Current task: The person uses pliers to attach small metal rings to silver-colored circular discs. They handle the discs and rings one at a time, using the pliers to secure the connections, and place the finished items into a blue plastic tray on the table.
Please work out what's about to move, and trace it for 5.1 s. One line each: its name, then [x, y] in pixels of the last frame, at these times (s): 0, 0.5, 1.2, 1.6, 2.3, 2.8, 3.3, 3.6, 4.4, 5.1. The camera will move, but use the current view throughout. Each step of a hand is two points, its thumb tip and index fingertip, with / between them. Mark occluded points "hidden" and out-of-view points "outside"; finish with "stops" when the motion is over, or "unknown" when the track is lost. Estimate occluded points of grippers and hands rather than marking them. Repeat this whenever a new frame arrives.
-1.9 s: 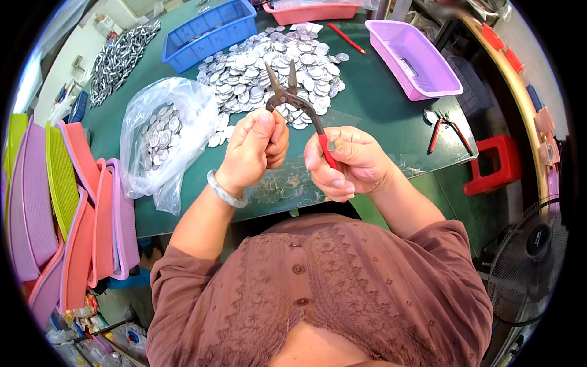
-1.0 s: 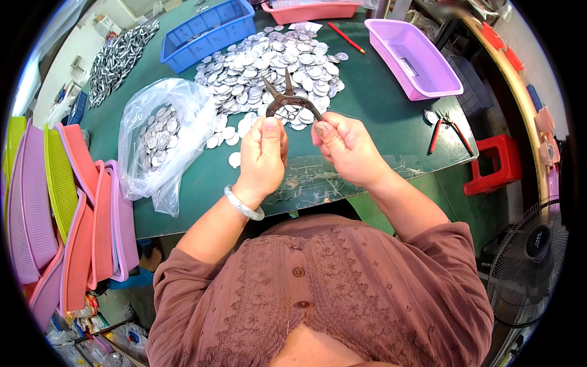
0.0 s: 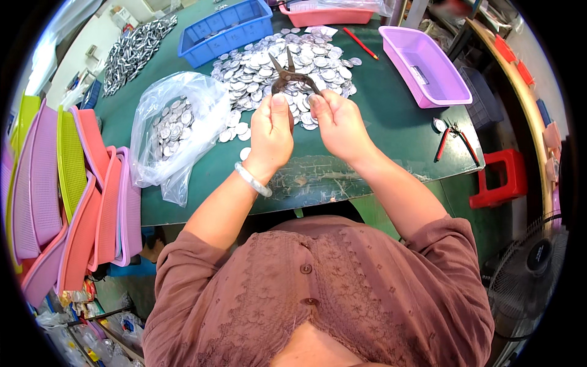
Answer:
large red-handled pliers: [287, 75] [288, 62] [298, 74] [296, 70] [298, 75] [290, 65] [318, 63] [322, 64] [349, 83] [341, 94]
left hand: [278, 95]/[283, 117] [272, 80]/[284, 103] [288, 95]/[296, 120] [289, 91]/[296, 116] [289, 94]/[290, 117] [285, 84]/[286, 107] [308, 84]/[312, 90] [308, 112]/[295, 101] [314, 126]/[325, 142] [313, 131]/[316, 152]
right hand: [309, 100]/[315, 115] [324, 101]/[336, 102] [337, 101]/[340, 125] [334, 97]/[340, 110] [325, 102]/[332, 122] [318, 89]/[324, 107] [348, 100]/[332, 108] [339, 106]/[326, 110] [366, 103]/[357, 118] [348, 116]/[350, 128]

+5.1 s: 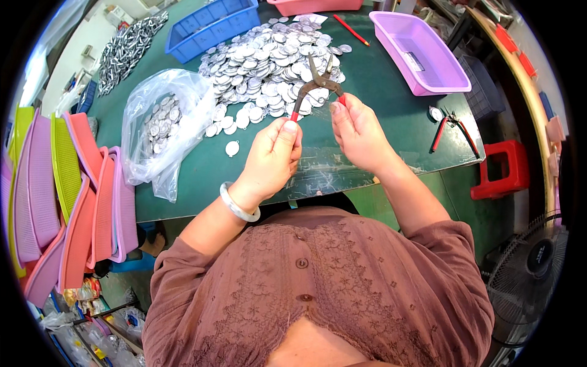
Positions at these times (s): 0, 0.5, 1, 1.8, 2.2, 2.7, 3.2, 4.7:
large red-handled pliers: [322, 82] [321, 79] [310, 78] [313, 92] [315, 88] [301, 89] [290, 109] [282, 140]
left hand: [292, 122]/[297, 144] [292, 116]/[294, 139] [280, 114]/[294, 129] [287, 125]/[293, 145] [289, 117]/[291, 139] [275, 117]/[286, 136] [268, 147]/[272, 169] [264, 177]/[274, 187]
right hand: [330, 105]/[334, 118] [330, 105]/[333, 114] [325, 98]/[326, 118] [320, 115]/[325, 122] [319, 110]/[324, 116] [311, 104]/[314, 115] [298, 126]/[299, 135] [293, 151]/[295, 161]

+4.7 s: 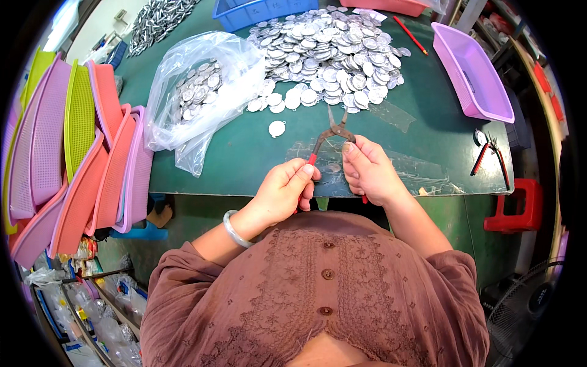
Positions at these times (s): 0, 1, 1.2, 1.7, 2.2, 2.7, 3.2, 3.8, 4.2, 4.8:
large red-handled pliers: [337, 130] [338, 131] [343, 128] [368, 127] [360, 124] [348, 112] [334, 133] [328, 135] [335, 117] [334, 124]
left hand: [311, 166]/[318, 180] [312, 168]/[320, 181] [320, 161]/[324, 175] [340, 161]/[337, 176] [332, 162]/[330, 183] [312, 152]/[311, 169] [302, 171]/[300, 196] [302, 163]/[301, 190] [307, 151]/[307, 156] [304, 145]/[301, 170]
right hand: [346, 144]/[346, 156] [345, 146]/[350, 158] [351, 142]/[355, 153] [372, 141]/[371, 151] [366, 141]/[359, 141] [352, 131]/[347, 137] [338, 154]/[340, 162] [335, 154]/[347, 160] [339, 137]/[346, 149] [336, 145]/[344, 157]

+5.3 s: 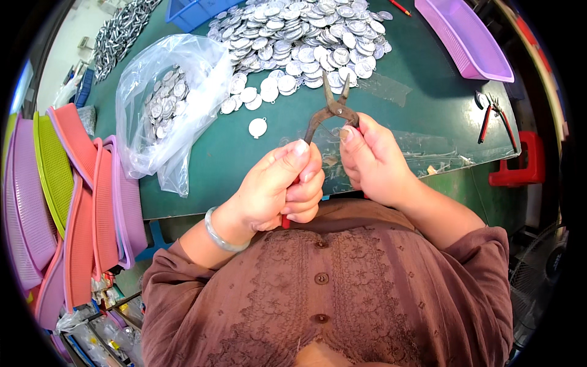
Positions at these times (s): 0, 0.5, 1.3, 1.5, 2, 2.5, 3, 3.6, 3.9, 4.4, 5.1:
large red-handled pliers: [336, 108] [340, 109] [353, 89] [355, 86] [361, 87] [341, 79] [343, 78] [340, 85] [342, 79] [345, 81] hidden
left hand: [298, 137]/[307, 176] [307, 158]/[320, 189] [322, 122]/[317, 145] [322, 118]/[316, 139] [331, 120]/[326, 128] [321, 119]/[327, 126] [325, 118]/[330, 123] [327, 118]/[330, 127] [326, 119]/[330, 126] [324, 118]/[330, 126] [139, 181]/[149, 150]
right hand: [341, 128]/[342, 141] [352, 126]/[352, 141] [355, 111]/[357, 122] [357, 108]/[358, 118] [361, 102]/[360, 108] [351, 91]/[358, 103] [352, 95]/[358, 100] unknown

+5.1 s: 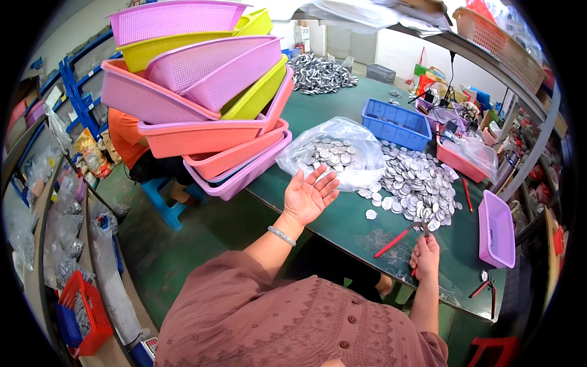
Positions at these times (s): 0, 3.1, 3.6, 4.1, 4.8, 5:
large red-handled pliers: hidden [423, 227] [423, 227] [426, 215] [422, 214] [418, 214]
left hand: [299, 170]/[324, 167] [317, 182]/[340, 184] [368, 224]/[376, 225] [390, 238]/[391, 246] [395, 227]/[388, 242] [394, 228]/[386, 244]

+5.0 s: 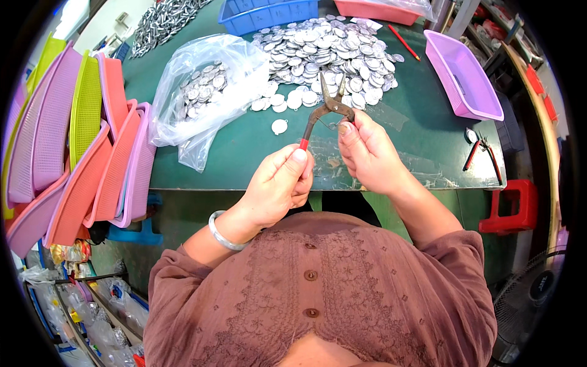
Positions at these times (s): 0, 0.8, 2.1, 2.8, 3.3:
large red-handled pliers: [333, 105] [315, 95] [309, 102] [303, 109] [313, 107]
left hand: [302, 147]/[303, 174] [289, 132]/[284, 131] [278, 134]/[288, 162] [274, 141]/[281, 167] [285, 135]/[290, 159]
right hand: [340, 127]/[340, 138] [323, 119]/[321, 133] [319, 123]/[321, 136] [311, 126]/[311, 135] [320, 126]/[324, 139]

